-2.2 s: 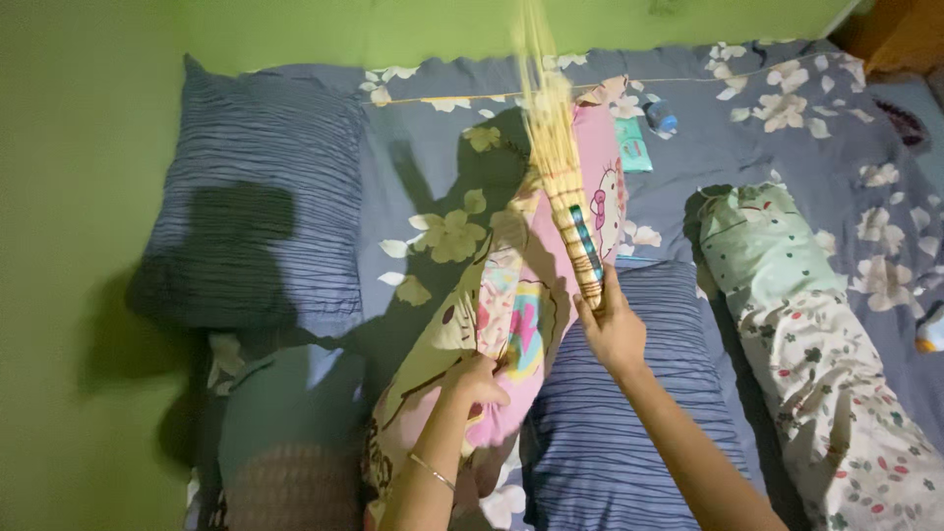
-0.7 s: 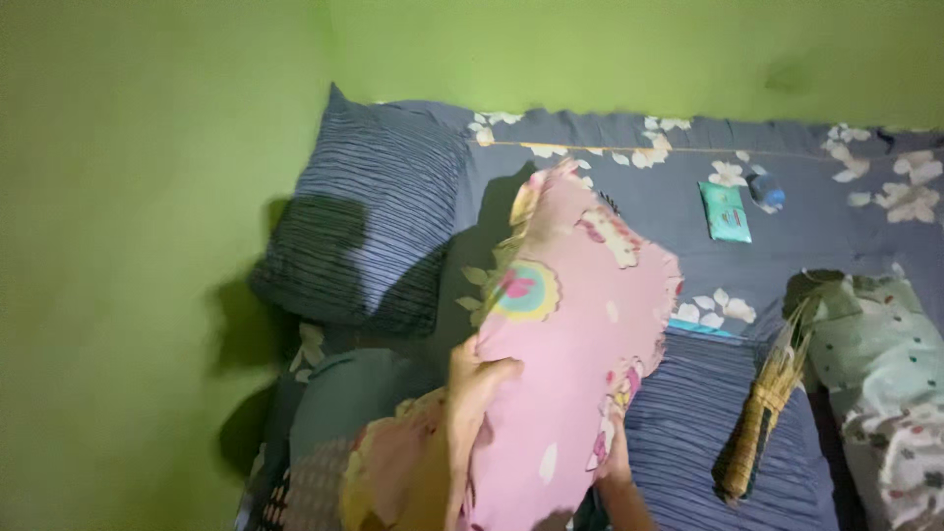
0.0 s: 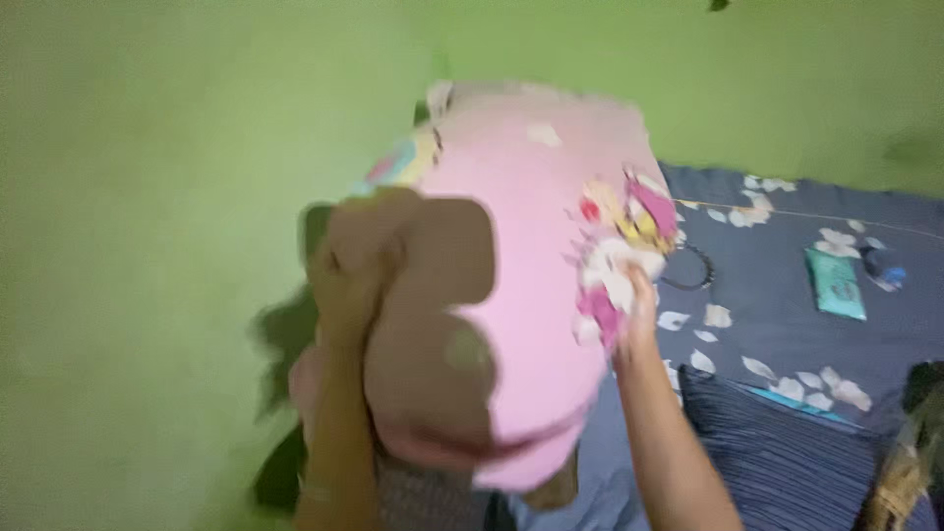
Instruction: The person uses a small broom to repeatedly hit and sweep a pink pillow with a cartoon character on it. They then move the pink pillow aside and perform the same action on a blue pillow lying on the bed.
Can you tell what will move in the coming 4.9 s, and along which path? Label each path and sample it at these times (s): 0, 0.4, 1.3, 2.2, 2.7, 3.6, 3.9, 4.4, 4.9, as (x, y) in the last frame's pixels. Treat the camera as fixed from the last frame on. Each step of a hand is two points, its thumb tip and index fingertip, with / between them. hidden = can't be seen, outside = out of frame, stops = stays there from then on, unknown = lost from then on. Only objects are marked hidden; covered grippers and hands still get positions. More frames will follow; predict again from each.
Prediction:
small straw hand broom: (903, 475) (903, 475) (907, 527) (809, 464) (707, 440) (735, 459) (741, 466) (679, 471) (718, 474)
pink Hello Kitty pillow: (494, 288) (451, 240) (446, 251) stops
blue striped pillow with colorful patterned back: (782, 472) (782, 472) outside (759, 471) (711, 439) (752, 462) (761, 487) (786, 504) (780, 512)
left hand: (392, 248)/(362, 226) (449, 344)/(425, 308) outside (574, 448)/(542, 424) (574, 462)/(534, 490) (562, 415)/(573, 418) (573, 442)/(564, 449) (565, 447)/(558, 452) (563, 450)/(542, 457)
right hand: (629, 270)/(613, 264) (528, 379)/(540, 363) outside outside outside outside outside outside outside

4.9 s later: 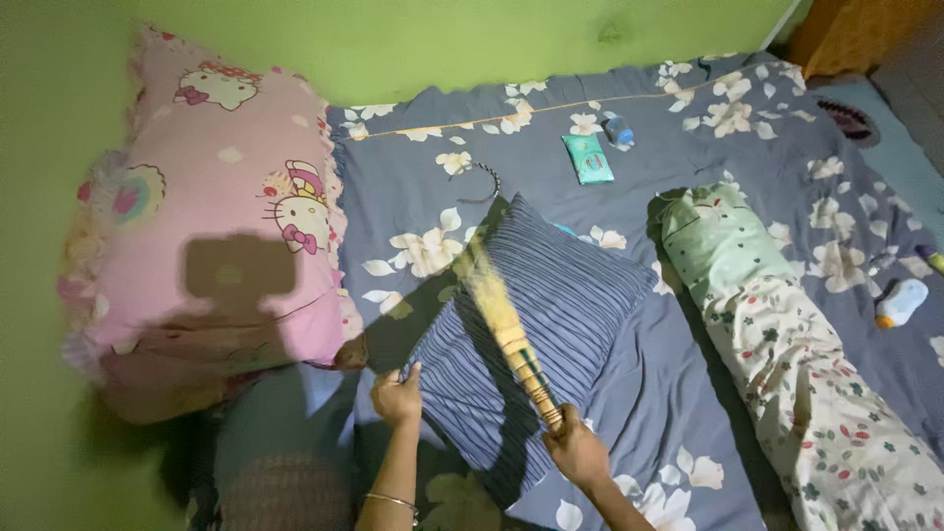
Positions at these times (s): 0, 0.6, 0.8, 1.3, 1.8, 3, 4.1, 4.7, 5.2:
small straw hand broom: (507, 327) (556, 305) (526, 340) (533, 316) (565, 330) (599, 313) (525, 344) (508, 337) (489, 341)
left hand: (418, 366)/(404, 380) (472, 394)/(441, 401) (446, 399)/(447, 405) (449, 407)/(439, 409) (444, 408)/(436, 409) (448, 406)/(437, 410) (445, 401)/(436, 407) (447, 400)/(438, 406) (440, 404)/(435, 411)
right hand: (551, 436)/(563, 413) (561, 427)/(585, 405) (556, 443)/(568, 418) (557, 397)/(569, 375) (578, 410)/(600, 386) (586, 432)/(602, 397) (547, 443)/(558, 408) (542, 444)/(553, 404) (542, 454)/(547, 413)

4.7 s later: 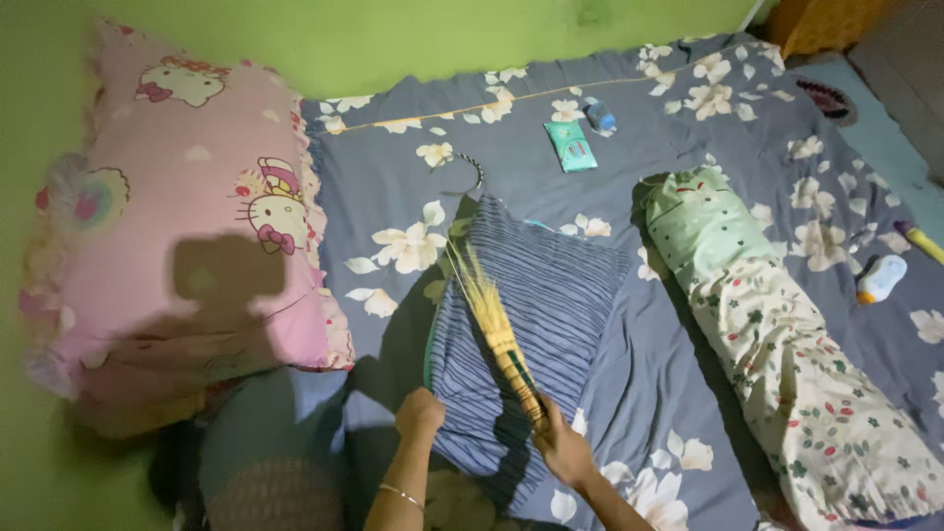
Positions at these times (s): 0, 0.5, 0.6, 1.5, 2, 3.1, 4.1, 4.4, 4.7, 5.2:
small straw hand broom: (497, 332) (478, 337) (505, 311) (607, 284) (600, 299) (482, 337) (532, 251) (619, 264) (575, 292) (505, 313)
blue striped pillow with colorful patterned back: (524, 336) (525, 337) (522, 341) (513, 350) (511, 344) (524, 338) (477, 318) (499, 298) (516, 378) (525, 371)
left hand: (438, 398)/(429, 405) (431, 403)/(426, 410) (431, 411)/(428, 411) (432, 405)/(426, 409) (431, 407)/(429, 409) (432, 405)/(430, 407) (451, 269)/(453, 259) (515, 374)/(516, 373) (475, 464)/(470, 429) (402, 389)/(377, 356)
right hand: (535, 438)/(545, 397) (535, 448)/(539, 407) (542, 438)/(554, 395) (583, 388)/(609, 364) (575, 405)/(598, 384) (515, 427)/(526, 389) (537, 368)/(539, 356) (592, 362)/(594, 352) (569, 380)/(576, 381) (520, 411)/(538, 395)

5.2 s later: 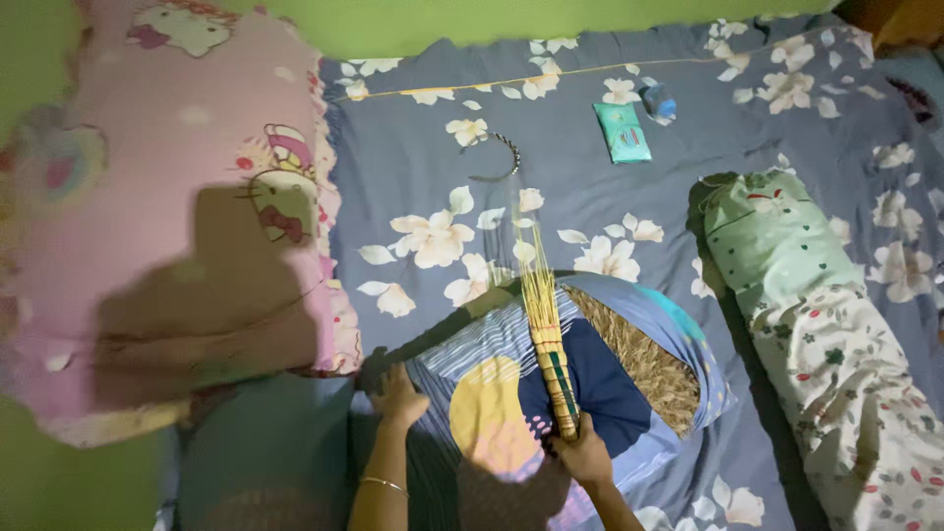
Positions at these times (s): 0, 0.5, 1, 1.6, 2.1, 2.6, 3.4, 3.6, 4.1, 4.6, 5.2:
small straw hand broom: (544, 324) (576, 302) (672, 190) (534, 309) (541, 333) (555, 308) (549, 280) (552, 313) (520, 338) (490, 373) (490, 360)
blue striped pillow with colorful patterned back: (561, 391) (579, 392) (573, 319) (545, 340) (541, 348) (540, 346) (537, 356) (537, 347) (538, 347) (536, 349) (537, 338)
left hand: (423, 399)/(397, 359) (455, 412)/(452, 394) (467, 338)/(432, 303) (457, 418)/(428, 382) (451, 390)/(424, 395) (439, 395)/(429, 405) (438, 400)/(426, 410) (437, 399)/(426, 409) (434, 398)/(426, 407) (433, 403)/(425, 412) (427, 403)/(424, 414)
right hand: (555, 439)/(576, 422) (583, 421)/(598, 407) (642, 337)/(660, 317) (547, 471)/(559, 436) (563, 476)/(577, 444) (573, 452)/(597, 416) (573, 388)/(593, 354) (571, 394)/(594, 362) (563, 432)/(579, 390) (545, 471)/(553, 427) (556, 481)/(570, 432)

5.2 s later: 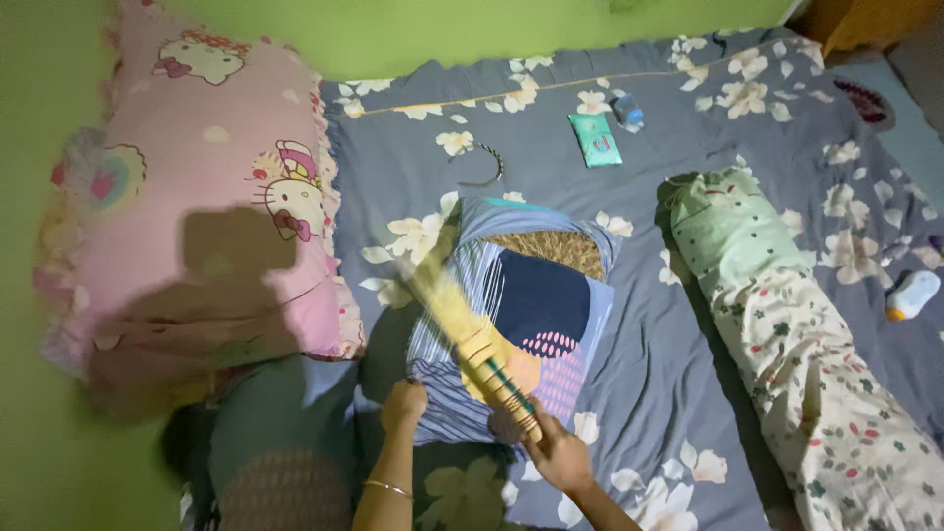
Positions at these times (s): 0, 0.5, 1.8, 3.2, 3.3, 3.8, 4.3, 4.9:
small straw hand broom: (469, 339) (522, 297) (564, 290) (588, 283) (599, 257) (623, 270) (498, 314) (508, 377)
blue striped pillow with colorful patterned back: (513, 324) (512, 331) (492, 338) (478, 328) (471, 316) (558, 320) (541, 343) (534, 341)
left hand: (417, 383)/(414, 395) (417, 381)/(414, 392) (467, 365)/(446, 353) (477, 373)/(477, 370) (472, 349)/(481, 343) (482, 352)/(490, 352) (456, 385)/(460, 387) (459, 376)/(462, 380)
right hand: (526, 441)/(538, 398) (549, 405)/(568, 371) (575, 384)/(598, 355) (530, 360)/(535, 357) (536, 348)/(545, 339) (543, 347)/(555, 348) (527, 448)/(534, 426) (563, 472)/(576, 439)

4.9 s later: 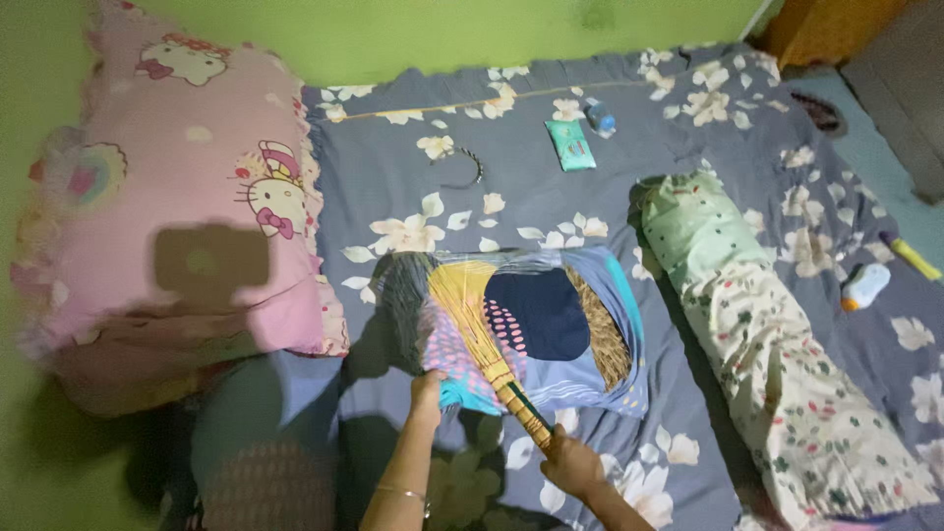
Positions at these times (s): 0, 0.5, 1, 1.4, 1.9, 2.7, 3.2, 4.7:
small straw hand broom: (493, 366) (506, 365) (523, 362) (569, 332) (575, 348) (661, 328) (553, 303) (487, 198)
blue striped pillow with colorful patterned back: (516, 332) (513, 331) (512, 329) (514, 329) (518, 331) (508, 327) (521, 320) (507, 308)
left hand: (444, 367)/(448, 371) (442, 368)/(446, 370) (442, 369)/(449, 374) (436, 369)/(439, 370) (435, 374)/(439, 375) (432, 370)/(433, 371) (482, 346)/(485, 348) (422, 347)/(407, 332)
right hand: (547, 454)/(558, 423) (553, 463)/(563, 443) (568, 452)/(578, 428) (573, 442)/(594, 422) (581, 439)/(602, 423) (612, 432)/(639, 425) (555, 413)/(593, 376) (541, 289)/(553, 266)

